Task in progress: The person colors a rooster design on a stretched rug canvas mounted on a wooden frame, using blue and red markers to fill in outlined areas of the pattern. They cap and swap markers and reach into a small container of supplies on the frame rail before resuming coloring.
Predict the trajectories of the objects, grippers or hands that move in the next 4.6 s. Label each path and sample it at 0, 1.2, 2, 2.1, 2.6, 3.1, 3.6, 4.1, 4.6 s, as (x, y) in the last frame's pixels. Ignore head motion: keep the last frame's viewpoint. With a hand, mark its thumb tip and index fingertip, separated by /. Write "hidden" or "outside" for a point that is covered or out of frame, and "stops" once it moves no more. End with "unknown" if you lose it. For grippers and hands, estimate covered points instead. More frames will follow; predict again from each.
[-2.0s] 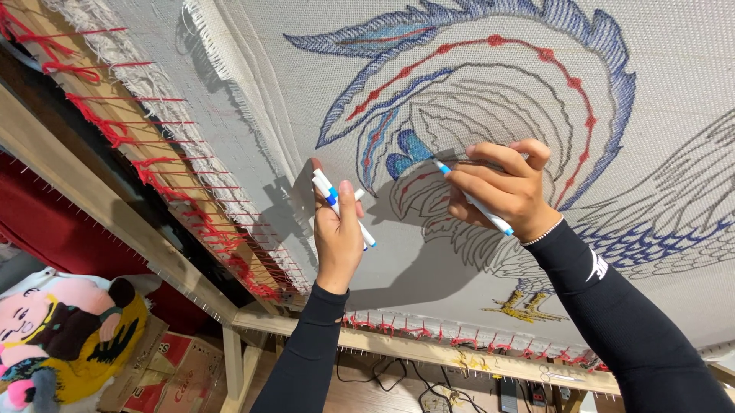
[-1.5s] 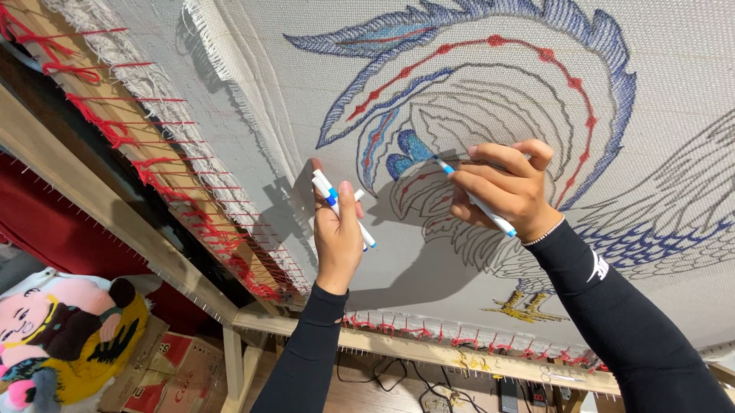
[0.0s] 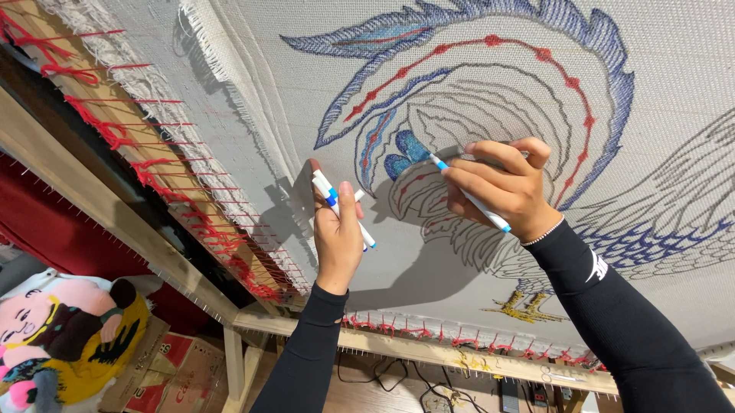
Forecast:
white marker with light blue band: (472, 195) (464, 196) (461, 195) (459, 195) (458, 194) (489, 226) (551, 242) (729, 407) outside
white marker with dark blue band: (338, 209) (338, 207) (338, 206) (338, 206) (338, 207) (339, 216) (392, 256) (477, 404) outside
white marker with light blue band: (345, 209) (345, 207) (345, 207) (345, 207) (345, 208) (344, 211) (398, 249) (487, 397) outside
left hand: (346, 188)/(319, 163) (347, 186)/(330, 165) (345, 186)/(312, 161) (346, 186)/(327, 163) (347, 188)/(322, 163) (348, 193)/(327, 166) (413, 238)/(417, 210) (521, 392)/(528, 348) outside
right hand: (450, 186)/(450, 172) (445, 185)/(439, 174) (443, 180)/(436, 172) (441, 183)/(433, 172) (441, 179)/(432, 171) (464, 216)/(473, 206) (536, 237)/(522, 226) (715, 398)/(678, 382) outside

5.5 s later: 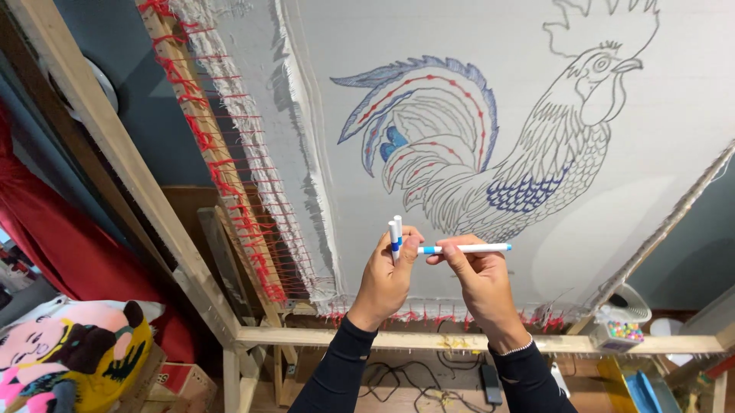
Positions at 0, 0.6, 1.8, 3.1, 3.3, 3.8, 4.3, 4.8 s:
white marker with light blue band: (463, 249) (381, 245) (408, 189) (391, 188) (369, 186) (352, 197) stops
white marker with dark blue band: (395, 245) (363, 257) (399, 209) (443, 185) (460, 178) (434, 183) stops
white marker with light blue band: (400, 237) (368, 250) (403, 195) (385, 194) (365, 194) (349, 201) stops
left hand: (414, 240)/(418, 240) (365, 232)/(393, 222) (400, 179)/(417, 186) (402, 194)/(412, 204) (380, 187)/(391, 192) (359, 189)/(339, 174) (358, 189)/(345, 174) (358, 188)/(334, 172)
right hand: (449, 248)/(440, 247) (390, 265)/(392, 252) (418, 237)/(411, 239) (426, 191)/(421, 188) (443, 178)/(440, 178) (419, 171)/(419, 166) stops

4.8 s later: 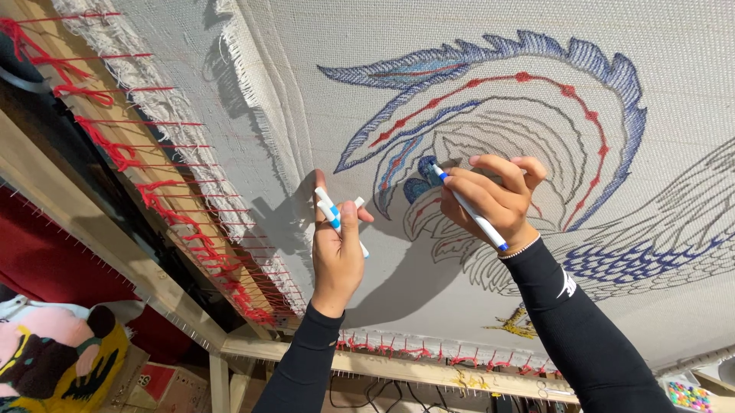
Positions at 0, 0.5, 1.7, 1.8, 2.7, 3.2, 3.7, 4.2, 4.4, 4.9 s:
white marker with dark blue band: (471, 209) (467, 209) (466, 213) (467, 209) (466, 216) (464, 219) stops
right hand: (443, 188)/(450, 181) (443, 188)/(446, 182) (440, 191)/(445, 184) (445, 188)/(446, 182) (445, 191)/(447, 191) (442, 196)/(444, 195) stops

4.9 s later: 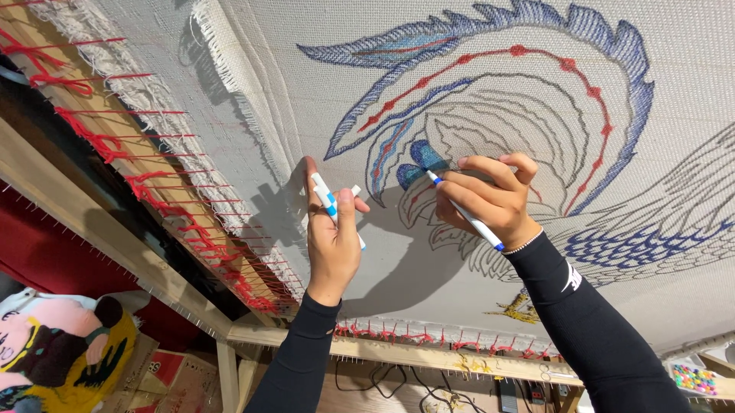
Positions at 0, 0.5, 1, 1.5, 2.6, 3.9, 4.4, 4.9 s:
white marker with light blue band: (335, 205) (339, 205) (340, 206) (337, 208) (415, 230) (409, 211) (323, 189) (382, 201)
white marker with dark blue band: (465, 211) (470, 214) (472, 216) (474, 218) (499, 219) (423, 213) (333, 185) (391, 191)
white marker with light blue band: (331, 210) (334, 210) (335, 211) (332, 213) hidden (408, 231) (435, 239) (474, 218)
left hand: (345, 195)/(309, 160) (350, 194)/(311, 161) (350, 195)/(312, 161) (348, 198)/(307, 163) (442, 231)/(433, 228) (415, 201)/(441, 215) (326, 173)/(351, 187) (409, 210)/(420, 212)
right hand: (444, 188)/(445, 187) (447, 192)/(450, 190) (448, 196)/(450, 192) (448, 200)/(454, 193) (464, 225)/(463, 217) (431, 260)/(422, 252) (458, 272)/(447, 264) (474, 225)/(469, 209)

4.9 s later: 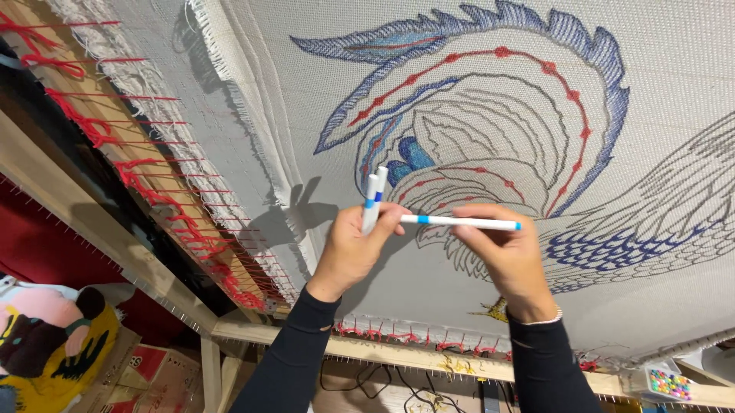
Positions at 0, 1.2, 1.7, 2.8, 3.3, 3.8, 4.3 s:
white marker with light blue band: (370, 204) (410, 216) (353, 216) (330, 212) stops
white marker with dark blue band: (379, 195) hidden (360, 204) (334, 206) stops
white marker with light blue band: (459, 223) (477, 220) (568, 210) (434, 218) stops
left hand: (397, 214)/(407, 215) (424, 225)/(407, 252) (366, 217)/(359, 246) (349, 203)/(320, 168) stops
right hand: (459, 229)/(454, 213) (464, 213)/(449, 221) (557, 192)/(529, 206) (406, 212)/(416, 195) stops

